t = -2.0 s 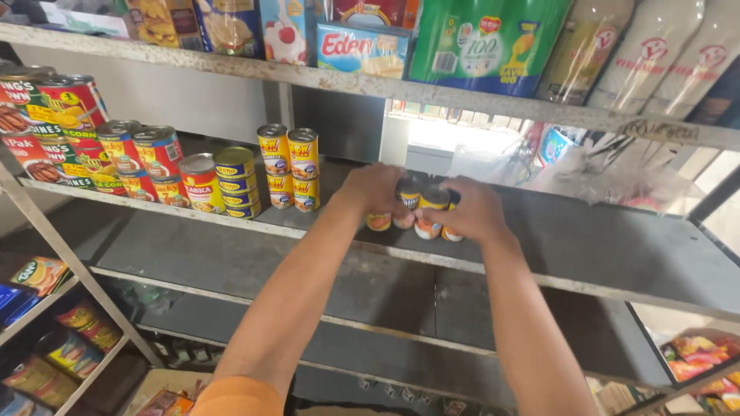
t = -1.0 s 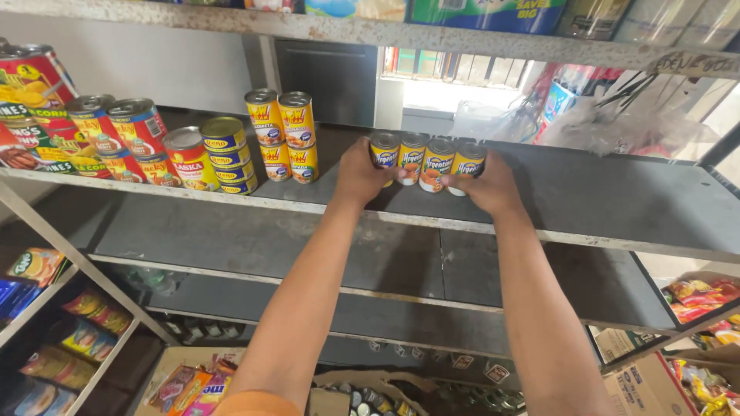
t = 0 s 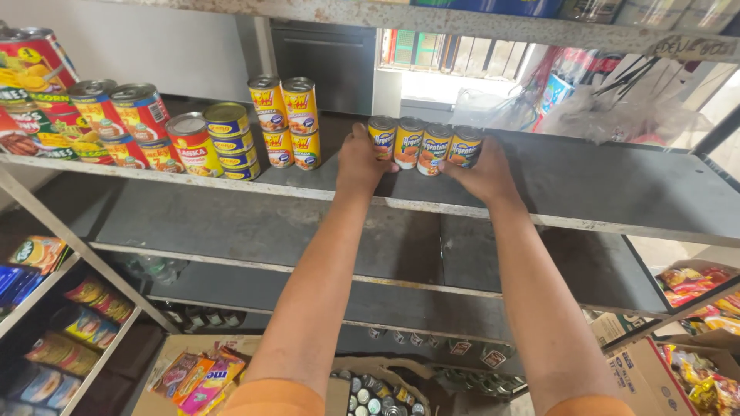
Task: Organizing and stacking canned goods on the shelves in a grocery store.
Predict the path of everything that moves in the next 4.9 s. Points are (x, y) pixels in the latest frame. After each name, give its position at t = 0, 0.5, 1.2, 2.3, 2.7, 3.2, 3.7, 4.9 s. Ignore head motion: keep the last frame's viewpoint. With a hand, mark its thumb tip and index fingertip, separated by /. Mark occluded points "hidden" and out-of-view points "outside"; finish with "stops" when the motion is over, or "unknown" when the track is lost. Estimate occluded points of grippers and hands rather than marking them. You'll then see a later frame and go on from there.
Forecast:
yellow Argentina can: (408, 143) (412, 144) (409, 141) (422, 136) stops
yellow Argentina can: (434, 149) (439, 148) (436, 144) (450, 143) stops
yellow Argentina can: (464, 150) (467, 150) (465, 148) (479, 147) stops
left hand: (396, 171)/(367, 136) (392, 154)/(374, 144) (402, 158)/(368, 141) (412, 152)/(401, 147) (412, 158)/(400, 160) (411, 166)/(406, 162) (418, 164)/(408, 161) (427, 176)/(414, 162)
right hand: (441, 168)/(468, 148) (439, 165)/(461, 148) (447, 163)/(472, 150) (453, 165)/(476, 144) (455, 163)/(493, 137) (440, 169)/(498, 122) (433, 177)/(493, 125) (440, 184)/(503, 132)

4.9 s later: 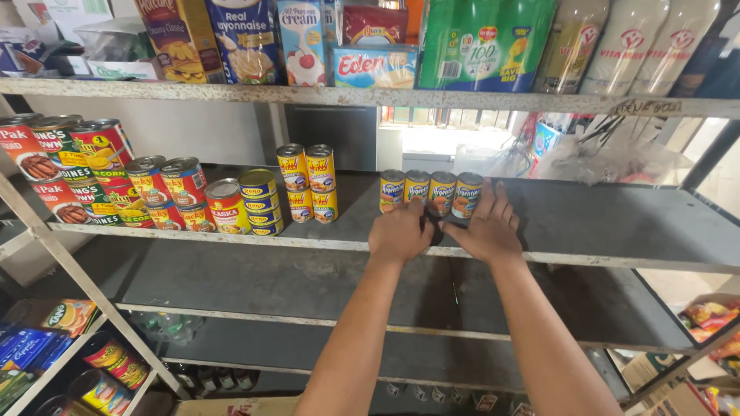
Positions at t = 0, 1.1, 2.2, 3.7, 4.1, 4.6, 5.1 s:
yellow Wow Ulam can: hidden hidden hidden hidden outside outside (391, 366)
yellow Wow Ulam menudo can: hidden hidden hidden outside outside outside (419, 354)
left hand: (428, 221)/(417, 209) (440, 238)/(444, 191) outside outside/(406, 403) outside/(382, 411) outside (396, 351)/(390, 333)
right hand: (441, 228)/(491, 180) (473, 226)/(521, 194) outside outside outside outside (423, 363)/(422, 344)

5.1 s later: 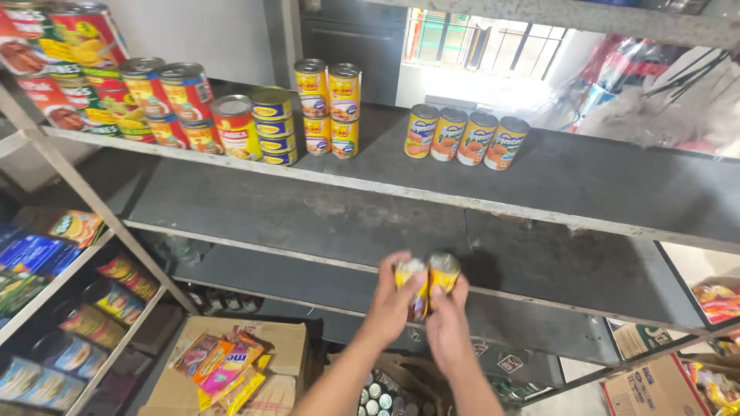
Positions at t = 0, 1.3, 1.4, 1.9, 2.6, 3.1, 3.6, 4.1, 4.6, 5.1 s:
yellow Wow Ulam can: (412, 287) (424, 163) (423, 166) (425, 164) (427, 165) stops
yellow Wow Ulam menudo can: (443, 278) (454, 166) (453, 169) (456, 167) (457, 169) (458, 168) (454, 172) (455, 171) (455, 170) (479, 138)
left hand: (420, 271)/(413, 254) (428, 188)/(417, 145) (428, 188)/(417, 148) (430, 188)/(418, 147) (429, 190)/(424, 152) (431, 189)/(422, 151) (433, 169)/(422, 144) (430, 190)/(421, 155) stops
right hand: (447, 287)/(446, 269) (443, 192)/(447, 150) (443, 191)/(447, 151) (440, 192)/(448, 155) (448, 193)/(448, 155) (447, 194)/(446, 157) (465, 161)/(465, 148) (448, 191)/(448, 157) (448, 190)/(447, 160) (470, 148)/(472, 134)

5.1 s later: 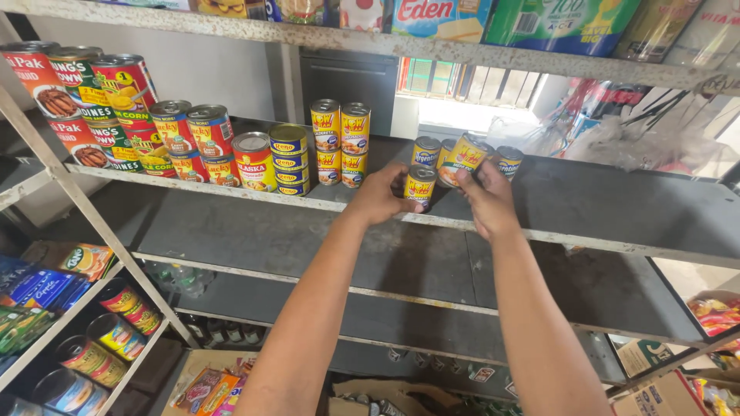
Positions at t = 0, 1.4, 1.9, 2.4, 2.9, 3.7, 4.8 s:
yellow Wow Ulam can: (419, 188) (423, 188) (420, 186) (417, 175) (406, 158) (397, 157) (389, 157)
yellow Wow Ulam menudo can: (464, 159) (434, 147) (431, 146) (423, 138) (411, 126) (402, 125) (393, 121)
left hand: (420, 208)/(412, 173) (421, 208)/(416, 182) (419, 201)/(414, 178) (416, 192)/(402, 180) (409, 180)/(393, 162) (404, 183)/(383, 167) (403, 179)/(390, 177)
right hand: (456, 170)/(457, 156) (439, 166)/(431, 156) (424, 189)/(427, 163) (421, 184)/(425, 168) (414, 178)/(417, 175) (419, 180)/(426, 182) (407, 174)/(416, 178)

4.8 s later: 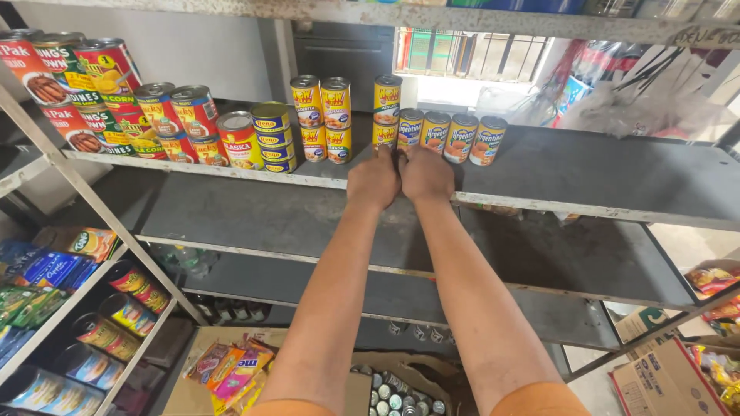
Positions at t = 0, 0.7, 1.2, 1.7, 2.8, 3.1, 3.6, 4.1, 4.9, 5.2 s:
left hand: (398, 158)/(385, 156) (393, 162)/(383, 158) (391, 164)/(385, 158) (446, 218)/(450, 200) (558, 401)/(562, 383) (552, 356)/(550, 349) (549, 380)/(538, 331) (566, 408)/(554, 360) (553, 370)/(553, 370) (544, 405)/(561, 388)

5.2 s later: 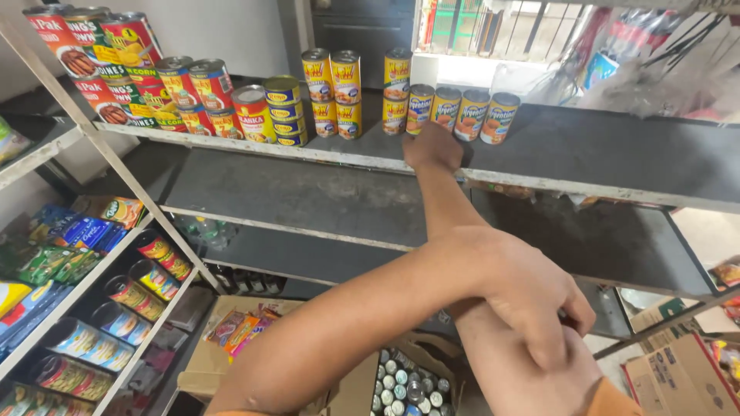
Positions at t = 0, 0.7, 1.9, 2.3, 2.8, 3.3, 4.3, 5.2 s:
left hand: (539, 363)/(560, 353) (552, 382)/(553, 354) (401, 224)/(402, 219) (415, 378)/(417, 381) (407, 412)/(409, 410) outside outside/(390, 415) (402, 370)/(397, 353)
right hand: (408, 140)/(425, 136) (409, 138)/(425, 133) (418, 170)/(423, 177) (449, 372)/(449, 370) outside outside (449, 415)/(445, 412) (443, 347)/(444, 341)

